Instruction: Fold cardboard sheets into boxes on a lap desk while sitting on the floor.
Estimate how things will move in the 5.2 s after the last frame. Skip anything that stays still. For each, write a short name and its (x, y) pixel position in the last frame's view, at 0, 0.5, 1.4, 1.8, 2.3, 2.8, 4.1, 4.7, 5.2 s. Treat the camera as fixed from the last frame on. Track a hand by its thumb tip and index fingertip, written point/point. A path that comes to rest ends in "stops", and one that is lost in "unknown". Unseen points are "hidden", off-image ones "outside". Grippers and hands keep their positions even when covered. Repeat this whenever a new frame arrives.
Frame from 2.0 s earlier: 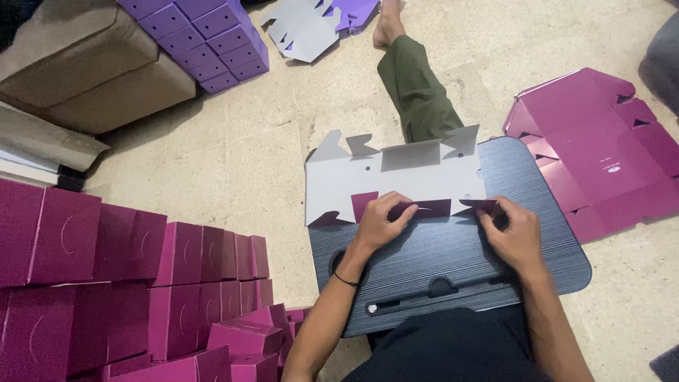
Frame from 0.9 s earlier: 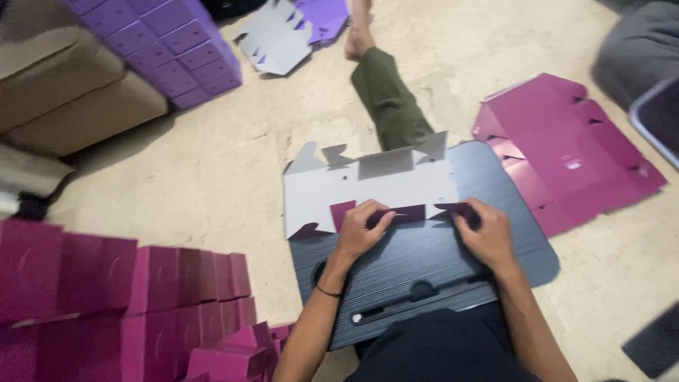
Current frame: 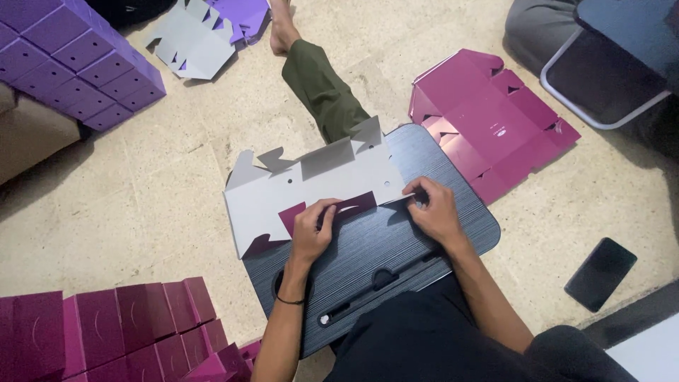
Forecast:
magenta cardboard box with white interior: (316, 189) (315, 192) (311, 192) (313, 193) (317, 194) (318, 189) (327, 180) stops
left hand: (333, 205)/(341, 202) (335, 205)/(343, 202) (334, 206)/(341, 202) (334, 207)/(342, 203) (341, 211)/(348, 207) (349, 218)/(356, 218) (319, 210)/(316, 196) (320, 214)/(321, 206) (320, 214)/(322, 203)
right hand: (409, 201)/(405, 195) (410, 202)/(405, 195) (408, 201)/(395, 197) (400, 196)/(396, 188) (397, 204)/(398, 201) (381, 215)/(371, 213) (395, 204)/(388, 202) (394, 204)/(393, 201) (391, 203)/(384, 202)

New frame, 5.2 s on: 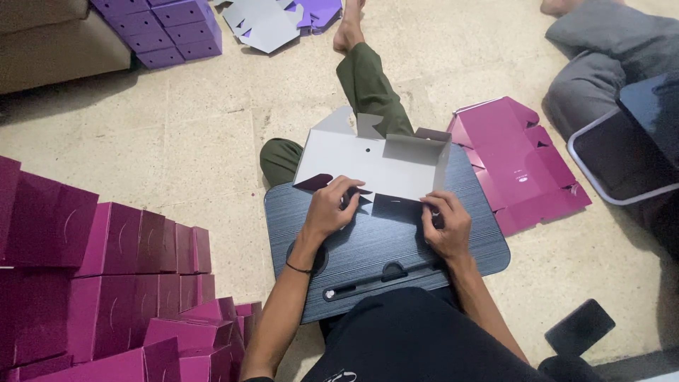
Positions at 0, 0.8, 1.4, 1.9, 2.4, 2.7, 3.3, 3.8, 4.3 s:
magenta cardboard box with white interior: (377, 170) (382, 158) (376, 158) (384, 153) (409, 163) (403, 161) (392, 173) (391, 171) (405, 161)
left hand: (359, 195)/(365, 185) (352, 184)/(356, 177) (364, 196)/(363, 182) (369, 196)/(375, 186) (394, 217)/(388, 209) (367, 190)/(355, 177) (375, 190)/(357, 176) (374, 203)/(375, 195) (367, 208)/(375, 192)
right hand: (425, 204)/(420, 201) (427, 202)/(422, 198) (422, 208)/(419, 202) (404, 214)/(399, 209) (403, 218)/(407, 212) (440, 198)/(457, 191) (387, 233)/(386, 222) (398, 226)/(393, 219) (429, 207)/(432, 182)

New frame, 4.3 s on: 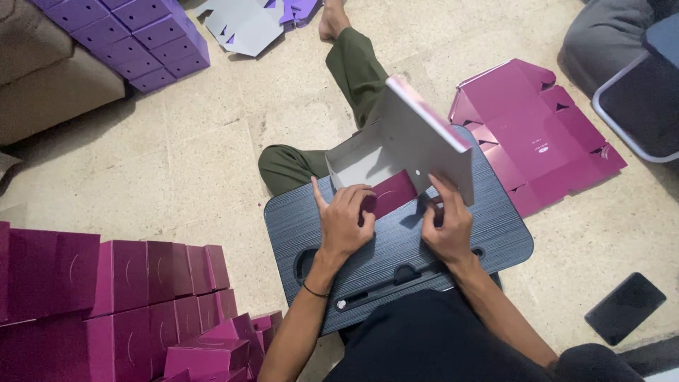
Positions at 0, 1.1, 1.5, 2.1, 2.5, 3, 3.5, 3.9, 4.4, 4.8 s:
magenta cardboard box with white interior: (401, 157) (405, 165) (404, 167) (406, 164) (407, 164) (401, 173) (407, 188) (414, 189) (403, 196) (402, 199)
left hand: (366, 213)/(373, 195) (372, 211)/(377, 204) (380, 217)/(382, 208) (386, 218)/(383, 210) (373, 218)/(370, 217) (399, 233)/(398, 215) (347, 196)/(330, 184) (362, 205)/(353, 173) (368, 205)/(355, 180) (358, 202)/(346, 176)
right hand: (434, 203)/(433, 177) (415, 208)/(417, 196) (412, 208)/(408, 202) (414, 211)/(402, 211) (412, 210)/(399, 209) (406, 218)/(418, 211) (448, 199)/(470, 196) (474, 170)/(470, 166) (456, 169)/(467, 170) (446, 178)/(457, 186)

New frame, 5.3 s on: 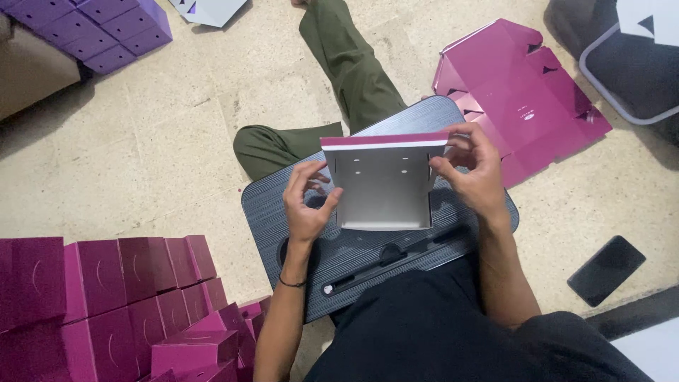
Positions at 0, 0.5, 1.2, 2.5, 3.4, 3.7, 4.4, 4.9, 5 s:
magenta cardboard box with white interior: (384, 181) (386, 185) (386, 187) (387, 185) (388, 169) (390, 169) (388, 173) stops
left hand: (343, 188)/(325, 162) (343, 187)/(320, 150) (345, 197)/(329, 156) (344, 197)/(332, 160) (332, 197)/(333, 188) (338, 200)/(339, 193) (355, 200)/(347, 200) (358, 203)/(343, 162) (357, 202)/(344, 160)
right hand: (429, 160)/(445, 132) (426, 168)/(430, 146) (423, 172)/(425, 145) (426, 174)/(427, 144) (440, 188)/(444, 174) (441, 182)/(443, 179) (431, 188)/(438, 174) (431, 198)/(443, 162) (429, 198)/(441, 162)

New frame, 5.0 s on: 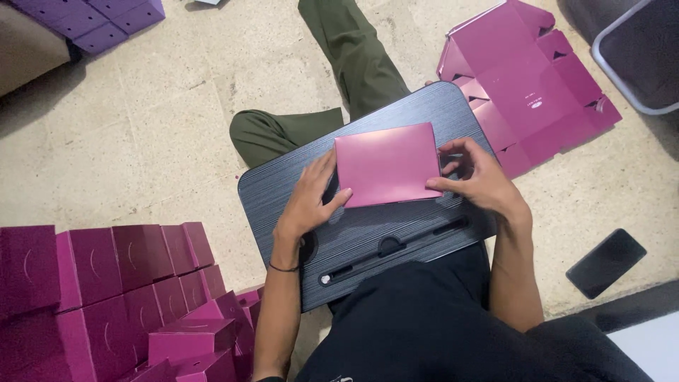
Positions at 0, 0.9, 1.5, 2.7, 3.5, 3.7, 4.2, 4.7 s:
magenta cardboard box with white interior: (387, 164) (403, 163) (432, 134) hidden hidden hidden hidden hidden
flat magenta die-cut cardboard sheet: (523, 90) (523, 90) (523, 90) (523, 90) (537, 91) (529, 88) stops
left hand: (354, 192)/(341, 148) (354, 204)/(336, 148) (294, 144)/(347, 129) (375, 139)/(376, 133) (370, 123)/(374, 119) (363, 124)/(366, 120) stops
right hand: (429, 188)/(442, 150) (453, 182)/(475, 136) (475, 169)/(492, 138) (440, 189)/(438, 173) (534, 158)/(537, 168) (528, 153)/(531, 163) (534, 156)/(532, 161) (532, 149)/(536, 159)

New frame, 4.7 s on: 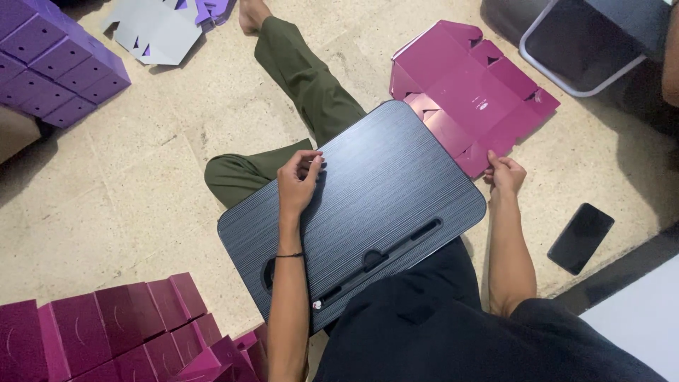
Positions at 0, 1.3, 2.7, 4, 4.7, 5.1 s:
flat magenta die-cut cardboard sheet: (470, 98) (482, 47) (381, 195) (398, 186) stops
left hand: (320, 158)/(322, 154) (319, 166)/(320, 162) (277, 155)/(273, 136) (322, 174)/(297, 150) (323, 176)/(304, 159) (323, 176)/(305, 159)
right hand: (488, 151)/(493, 160) (500, 72)/(492, 75) (326, 271)/(317, 228) (356, 229)/(349, 186) (330, 190)/(347, 191) (341, 215)/(345, 199)

